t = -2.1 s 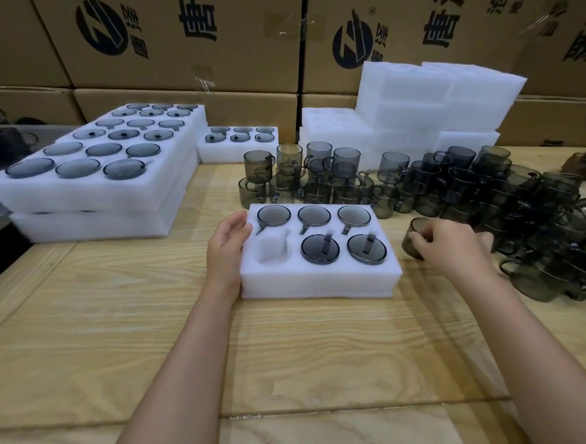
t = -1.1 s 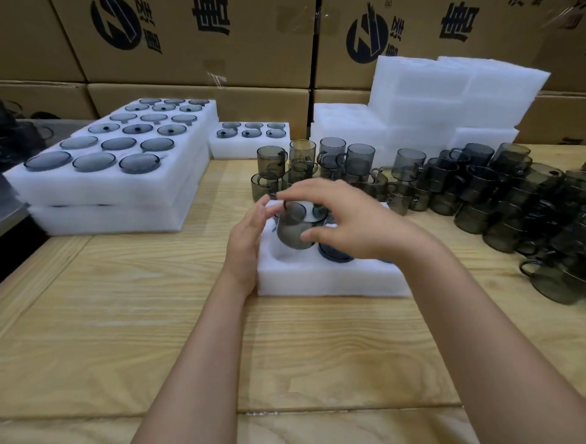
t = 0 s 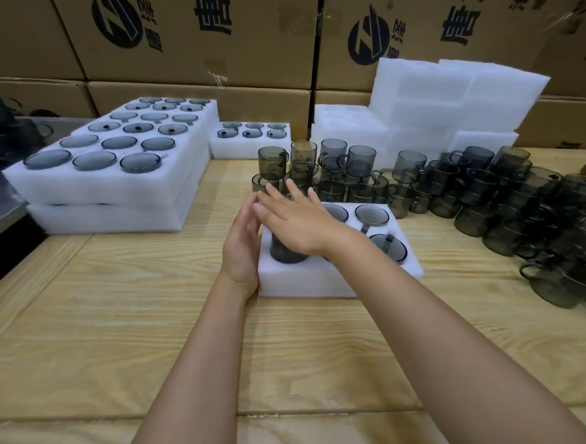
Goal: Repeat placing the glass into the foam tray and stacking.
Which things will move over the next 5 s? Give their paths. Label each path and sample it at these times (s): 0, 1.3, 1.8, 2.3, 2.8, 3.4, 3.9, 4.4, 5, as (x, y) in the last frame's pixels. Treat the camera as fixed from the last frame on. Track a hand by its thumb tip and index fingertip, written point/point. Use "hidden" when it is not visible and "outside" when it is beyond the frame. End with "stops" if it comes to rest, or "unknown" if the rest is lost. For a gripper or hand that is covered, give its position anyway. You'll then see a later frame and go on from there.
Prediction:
white foam tray: (337, 252) (338, 252) (325, 238) (316, 92) (258, 104) (254, 118) (249, 118) stops
white foam tray: (347, 116) (347, 116) (347, 116) (347, 116) (347, 116) (347, 116) (349, 117) (337, 90) (323, 221)
smoky glass mug: (288, 247) (289, 248) (224, 106) stops
left hand: (256, 205)/(265, 194) (329, 233)/(319, 208) (241, 217)/(274, 211) (228, 224)/(232, 220) (234, 219)/(237, 225) (237, 227)/(219, 199) (234, 232)/(217, 203) (230, 229)/(216, 204) (201, 211)/(209, 205)
right hand: (256, 208)/(256, 192) (396, 211)/(390, 203) (380, 241)/(371, 231) (380, 108)/(373, 109) (279, 94)/(290, 99) (284, 114)/(293, 118) (297, 111)/(316, 109) (336, 101)/(351, 101) (384, 255)/(380, 250)

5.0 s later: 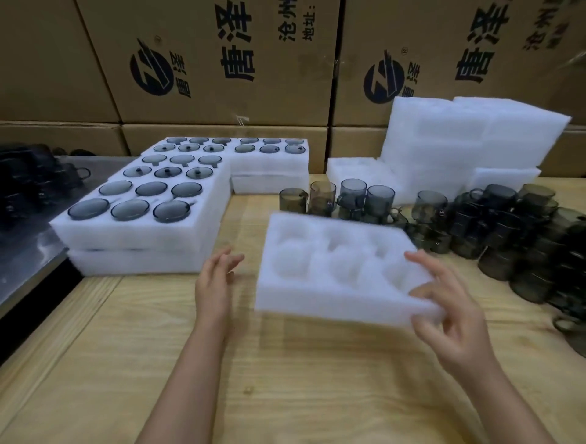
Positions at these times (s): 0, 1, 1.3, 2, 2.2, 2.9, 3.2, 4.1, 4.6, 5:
white foam tray: (346, 272) (332, 319) (329, 321) (342, 316) (334, 326) (345, 325) (350, 325) stops
smoky glass mug: (378, 241) (378, 241) (377, 247) (347, 231) (312, 250) (300, 265) (299, 277) (291, 290) (301, 286) (301, 286)
left hand: (225, 256)/(234, 250) (273, 291)/(268, 256) (272, 290)/(270, 257) (278, 270)/(277, 252) (288, 268)/(288, 245) (278, 262)/(291, 253) (278, 257)/(296, 260) (287, 276)/(278, 244) (299, 286)/(289, 253) (291, 282)/(290, 254)
right hand: (411, 316)/(406, 310) (394, 251)/(403, 227) (381, 257)/(384, 251) (350, 219)/(350, 223) (308, 237)/(313, 245) (290, 252)/(299, 238) (277, 274)/(306, 256) (268, 288)/(281, 252) (352, 230)/(355, 219) (345, 245)/(353, 250)

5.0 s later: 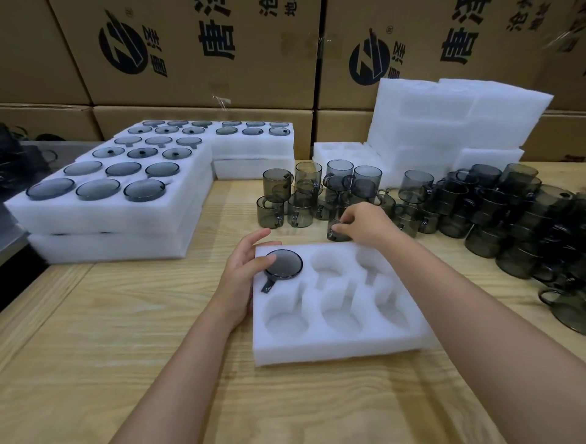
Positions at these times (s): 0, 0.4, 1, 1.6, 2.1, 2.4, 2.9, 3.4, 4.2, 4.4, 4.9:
smoky glass mug: (341, 226) (357, 212) (331, 253) (331, 258) (334, 259) (334, 260) (327, 270) (325, 277) (331, 263) stops
left hand: (274, 262)/(274, 234) (277, 265)/(277, 237) (317, 233)/(320, 207) (326, 236)/(333, 225) (327, 243)/(336, 233) (324, 241)/(331, 225) (306, 231)/(318, 213) (323, 241)/(318, 219) (273, 257)/(276, 239) (272, 253)/(275, 237) (273, 252)/(273, 230)
right hand: (332, 226)/(340, 230) (350, 209)/(357, 217) (330, 257)/(334, 217) (327, 256)/(325, 224) (327, 258)/(324, 230) (334, 225)/(326, 231) (308, 228)/(299, 220) (303, 260)/(296, 224) (305, 198)/(303, 174) (301, 191)/(293, 171) (275, 188)/(276, 182)

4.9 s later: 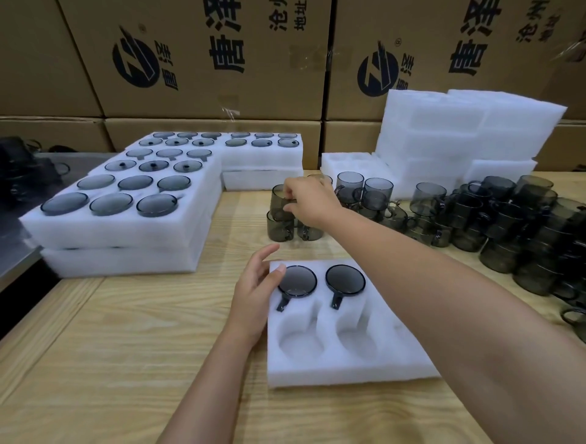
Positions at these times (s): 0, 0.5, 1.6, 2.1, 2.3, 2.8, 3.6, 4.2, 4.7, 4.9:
white foam tray: (353, 321) (352, 319) (352, 319) (352, 319) (352, 319) (352, 319) (345, 317) (344, 311) stops
smoky glass mug: (285, 201) (344, 241) (406, 268) (402, 274) (399, 273) (389, 285) (392, 280) (383, 273) stops
smoky glass mug: (319, 182) (319, 182) (319, 182) (319, 182) (319, 182) (319, 182) (319, 182) (319, 182) (315, 189) (305, 187)
left hand: (286, 269)/(285, 245) (313, 261)/(301, 223) (386, 268)/(403, 243) (387, 264)/(391, 255) (384, 264)/(388, 245) (373, 273)/(375, 251) (281, 269)/(282, 251) (276, 269)/(275, 243) stops
right hand: (285, 202)/(287, 195) (336, 237)/(351, 235) (404, 263)/(404, 238) (393, 266)/(398, 251) (394, 219)/(378, 219) (365, 252)/(359, 233) (365, 259)/(357, 242) (336, 200)/(340, 211) (326, 189)/(323, 188) (317, 183)/(314, 186)

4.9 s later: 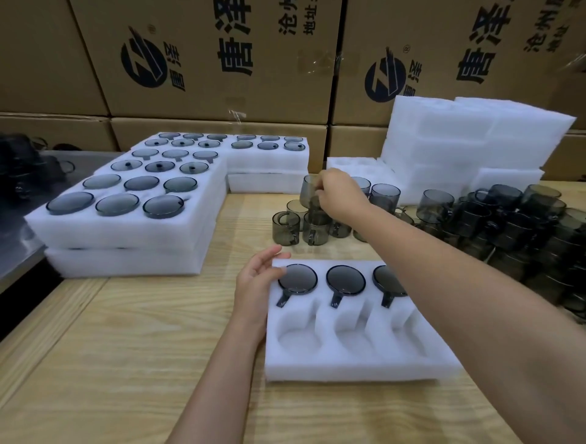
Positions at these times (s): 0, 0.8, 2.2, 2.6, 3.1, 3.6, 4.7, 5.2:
white foam tray: (354, 319) (361, 332) (361, 332) (361, 332) (364, 332) (349, 315) (353, 322) (381, 346)
smoky glass mug: (312, 191) (312, 291) (320, 350) (315, 359) (308, 358) (319, 345) stops
smoky glass mug: (286, 228) (286, 228) (286, 228) (286, 228) (286, 228) (286, 228) (357, 247) (343, 294)
left hand: (282, 270)/(284, 249) (292, 283)/(296, 248) (328, 343)/(316, 298) (338, 290)/(339, 261) (293, 269)/(297, 250) (272, 269)/(264, 249) (279, 279)/(269, 252) (342, 318)/(336, 265)
right hand: (324, 188)/(321, 191) (328, 284)/(320, 273) (308, 323)/(301, 290) (288, 309)/(279, 258) (281, 301)/(278, 269) (277, 273)/(280, 263) (377, 261)/(369, 260) (372, 295)/(361, 290)

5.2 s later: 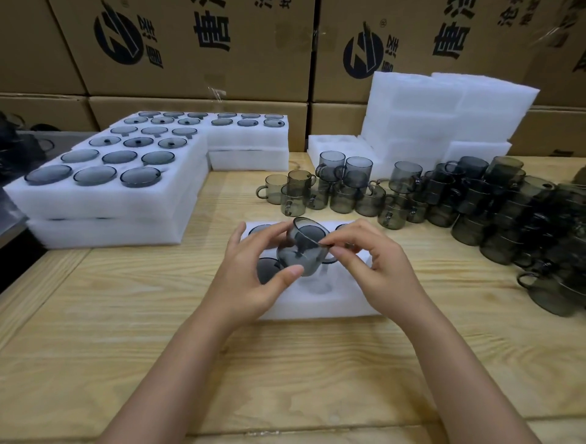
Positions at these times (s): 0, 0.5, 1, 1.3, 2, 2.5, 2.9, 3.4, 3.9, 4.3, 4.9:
white foam tray: (316, 277) (316, 277) (316, 277) (316, 277) (316, 277) (316, 277) (316, 277) (316, 277) (298, 244) (296, 248) (293, 250)
smoky glass mug: (304, 246) (306, 257) (316, 263) (318, 266) (320, 270) (315, 272) (304, 264) (304, 254) hidden hidden hidden
smoky glass mug: (394, 211) (394, 211) (394, 211) (394, 211) (394, 211) (394, 211) (394, 211) (394, 211) (388, 217) (381, 237) (339, 225)
left hand: (302, 265)/(298, 220) (326, 307)/(290, 236) (312, 280)/(308, 239) (315, 292)/(309, 257) (304, 275)/(305, 273) (351, 236)/(352, 217) (331, 232)/(324, 230) (320, 242)/(312, 216) (308, 241)/(300, 246) (305, 240)/(299, 248) (348, 254)/(319, 208)
right hand: (331, 247)/(319, 241) (288, 283)/(312, 251) (300, 274)/(322, 244) (303, 288)/(331, 260) (313, 295)/(331, 273) (291, 267)/(286, 219) (285, 260)/(283, 214) (329, 202)/(316, 195) (397, 222)/(389, 209) (389, 245)/(381, 234) (339, 229)/(341, 225)

